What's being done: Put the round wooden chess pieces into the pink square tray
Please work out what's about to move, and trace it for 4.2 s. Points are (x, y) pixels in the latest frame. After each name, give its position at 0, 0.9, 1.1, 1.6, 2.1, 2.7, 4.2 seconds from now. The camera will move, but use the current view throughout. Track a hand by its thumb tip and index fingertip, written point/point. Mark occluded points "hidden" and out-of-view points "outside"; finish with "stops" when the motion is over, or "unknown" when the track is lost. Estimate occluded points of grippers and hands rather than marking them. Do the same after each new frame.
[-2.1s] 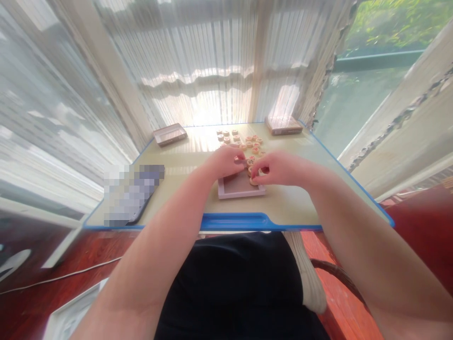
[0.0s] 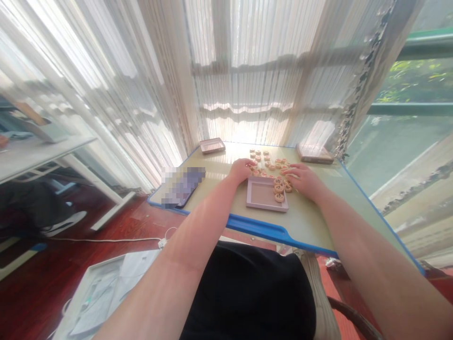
left hand: (247, 169)/(255, 165) (247, 170)/(254, 164) (250, 168)/(255, 164) (245, 170)/(252, 164) (248, 169)/(253, 162) (257, 163)/(253, 166) (258, 169)/(258, 167)

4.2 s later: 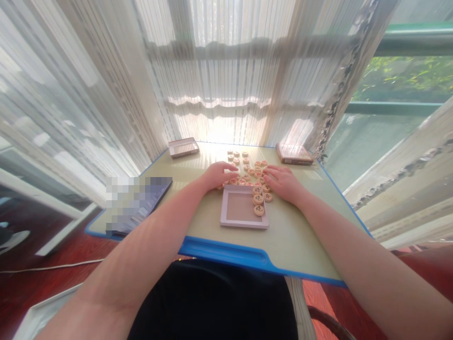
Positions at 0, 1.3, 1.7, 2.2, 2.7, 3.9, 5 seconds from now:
round wooden chess piece: hidden hidden hidden hidden (236, 178) (258, 186) (259, 208)
left hand: (236, 175)/(236, 171) (225, 156)/(224, 154) (231, 165)/(230, 158) (238, 170)/(237, 166) (238, 177)/(235, 175) (247, 177)/(248, 171) (229, 169)/(222, 179)
right hand: (265, 176)/(263, 171) (270, 174)/(265, 170) (272, 174)/(266, 171) (266, 182)/(256, 178) (264, 188)/(254, 187) (257, 193)/(253, 186) (259, 216)/(256, 210)

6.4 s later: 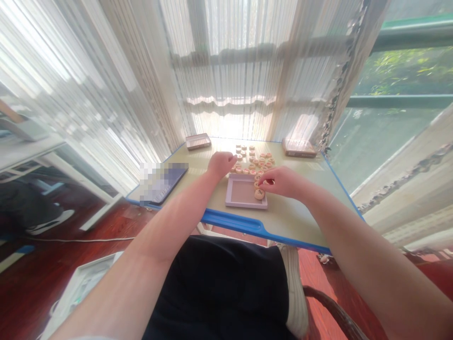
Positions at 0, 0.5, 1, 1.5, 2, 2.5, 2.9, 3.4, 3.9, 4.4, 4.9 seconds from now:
round wooden chess piece: hidden hidden hidden (247, 148) (250, 141) (240, 188) hidden hidden hidden hidden hidden
left hand: (235, 156)/(229, 166) (234, 155)/(234, 158) (229, 157)/(232, 154) (232, 158)/(234, 156) (233, 157)/(234, 157) (224, 148)/(227, 147) (229, 173)/(225, 163) (229, 177)/(229, 181) (230, 178)/(229, 183) (230, 185)/(229, 181) (228, 183)/(228, 182)
right hand: (262, 186)/(259, 187) (262, 175)/(259, 168) (252, 152)/(248, 150) (248, 148)/(248, 152) (249, 142)/(249, 143) (241, 190)/(238, 190) (247, 201)/(246, 197) (247, 198)/(245, 199) (248, 203)/(246, 202) (247, 205)/(246, 203) (247, 206)/(248, 206)

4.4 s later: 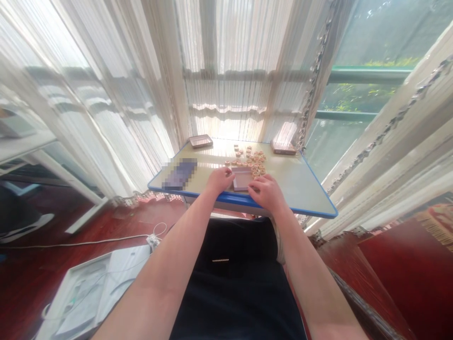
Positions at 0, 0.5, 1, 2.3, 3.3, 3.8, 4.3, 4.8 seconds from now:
right hand: (249, 188)/(248, 188) (249, 188)/(249, 189) (249, 188)/(249, 187) (254, 185)/(254, 188) (261, 180)/(257, 180) (262, 181)/(259, 180) (266, 174)/(262, 172) (262, 166)/(262, 167)

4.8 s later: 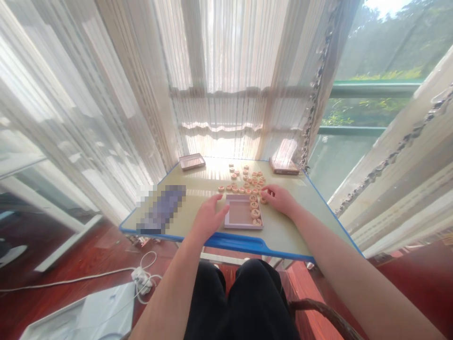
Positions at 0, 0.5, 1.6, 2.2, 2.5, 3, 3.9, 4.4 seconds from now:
round wooden chess piece: hidden hidden hidden hidden hidden (240, 188) (250, 186) (259, 194)
left hand: (226, 207)/(221, 197) (231, 176)/(235, 175) (245, 186)/(244, 189) (243, 183)/(243, 191) (242, 182)/(238, 193) (242, 185)/(238, 194) (250, 187)/(250, 181) (256, 193)/(257, 187)
right hand: (261, 193)/(261, 192) (263, 191)/(258, 193) (260, 193)/(258, 192) (263, 194)/(261, 193) (263, 195)/(261, 193) (264, 195)/(262, 191) (256, 197)/(253, 186) (256, 197)/(254, 191)

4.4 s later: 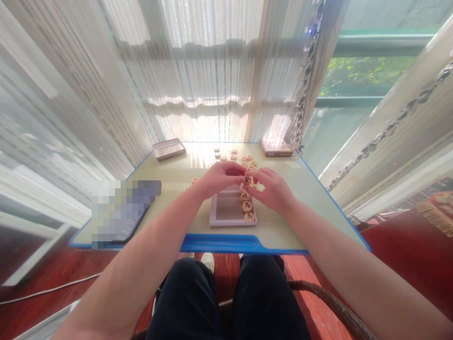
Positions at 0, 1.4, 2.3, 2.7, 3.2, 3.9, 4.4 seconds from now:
round wooden chess piece: (250, 180) (257, 173) (248, 207) stops
left hand: (246, 180)/(247, 172) (246, 201)/(249, 203) (223, 167)/(220, 168) (224, 168)/(221, 170) stops
right hand: (247, 185)/(244, 177) (254, 175)/(254, 169) (248, 213)/(250, 203) (248, 212)/(252, 204) (249, 209)/(250, 204) stops

